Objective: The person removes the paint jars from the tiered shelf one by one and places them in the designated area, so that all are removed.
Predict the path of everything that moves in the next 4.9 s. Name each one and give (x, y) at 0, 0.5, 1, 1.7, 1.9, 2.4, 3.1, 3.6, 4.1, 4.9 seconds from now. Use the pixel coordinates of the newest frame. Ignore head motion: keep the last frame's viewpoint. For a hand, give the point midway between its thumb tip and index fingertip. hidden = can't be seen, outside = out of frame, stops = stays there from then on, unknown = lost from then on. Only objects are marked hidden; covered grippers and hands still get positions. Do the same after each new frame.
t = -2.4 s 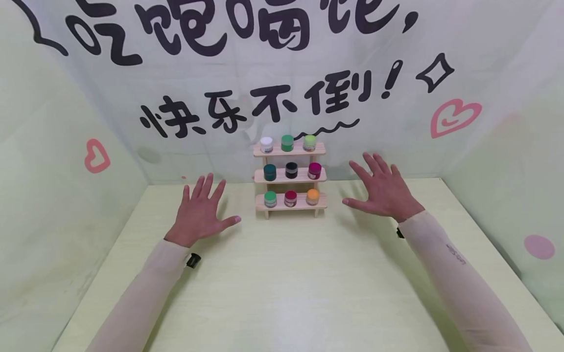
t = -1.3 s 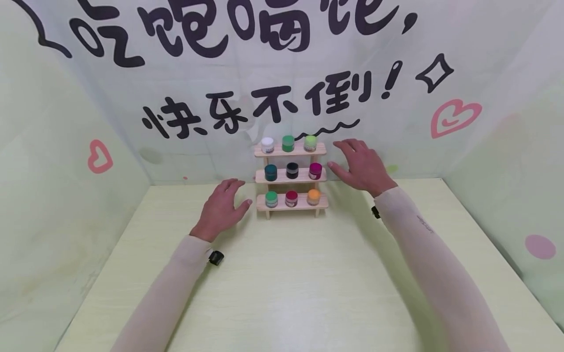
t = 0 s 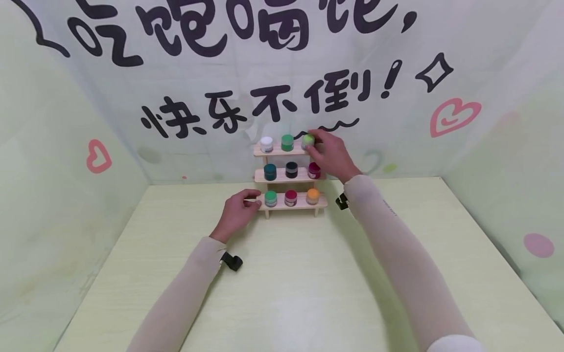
lime green paint jar: (308, 142) (310, 144) (320, 146) (334, 158) (336, 165) (340, 180) (346, 187) (353, 193) stops
right hand: (308, 140) (311, 141) (321, 144) (335, 156) (338, 162) (340, 179) (347, 186) (354, 191) (358, 193) (360, 181)

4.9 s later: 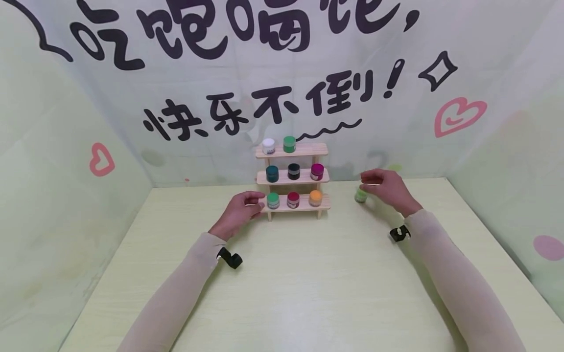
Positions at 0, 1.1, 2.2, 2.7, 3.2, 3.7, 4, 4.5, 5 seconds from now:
green paint jar: (289, 145) (289, 145) (288, 144) (295, 146) (308, 152) (326, 162) (335, 167) (350, 176) (364, 178)
right hand: (363, 182) (326, 144) (290, 141) (294, 143) (307, 149) (325, 159) (335, 165) (351, 173) (367, 176)

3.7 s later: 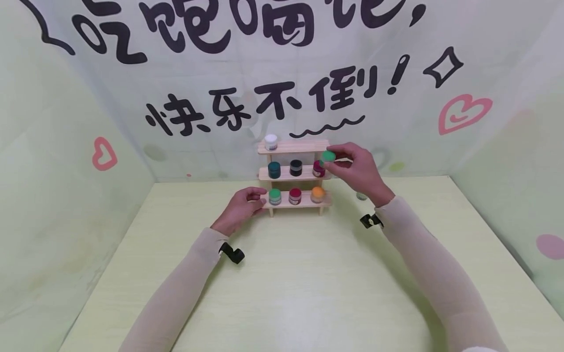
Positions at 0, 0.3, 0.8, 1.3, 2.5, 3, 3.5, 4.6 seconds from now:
green paint jar: (329, 158) (337, 164) (353, 173) (367, 176) (385, 193) stops
right hand: (328, 156) (338, 162) (354, 171) (370, 173) (387, 190) (386, 191) (388, 178) (354, 155)

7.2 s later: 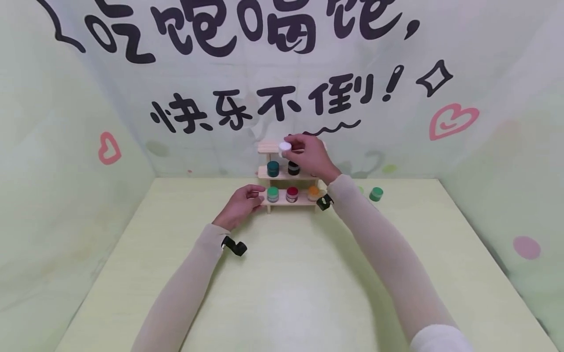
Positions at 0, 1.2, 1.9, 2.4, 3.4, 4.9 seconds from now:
white paint jar: (285, 149) (332, 169) (353, 177) (369, 180) (390, 187) (395, 195)
right hand: (284, 146) (333, 167) (355, 175) (370, 177) (393, 185) (400, 189)

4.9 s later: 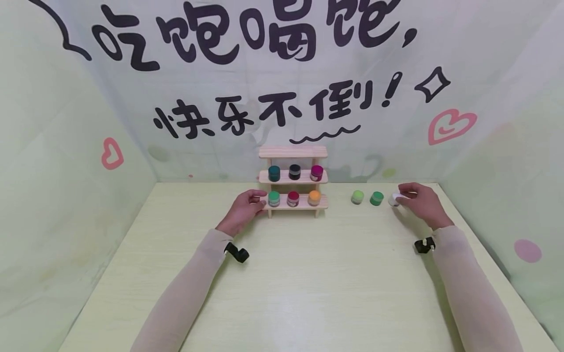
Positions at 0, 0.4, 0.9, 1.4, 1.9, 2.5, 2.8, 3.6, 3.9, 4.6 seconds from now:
magenta paint jar: (316, 173) (316, 173) (316, 173) (316, 173) (316, 173) (317, 174) (321, 175) (334, 184) (341, 189) (354, 201)
right hand: (400, 192) (390, 180) (363, 173) (338, 168) (321, 170) (317, 172) (321, 173) (335, 181) (342, 187) (355, 198)

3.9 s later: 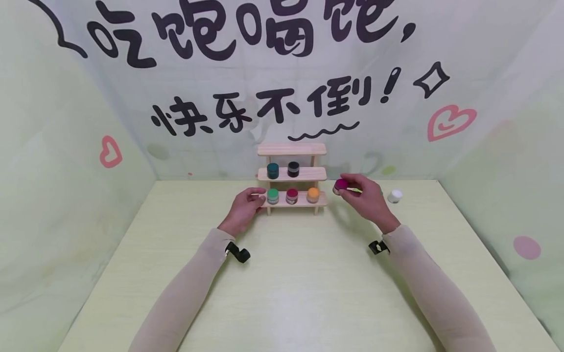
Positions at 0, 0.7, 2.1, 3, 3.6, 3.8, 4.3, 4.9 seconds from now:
magenta paint jar: (340, 186) (353, 198) (362, 209) stops
right hand: (341, 184) (354, 196) (363, 208) (347, 186) (327, 174) (320, 172) (306, 169) (295, 167)

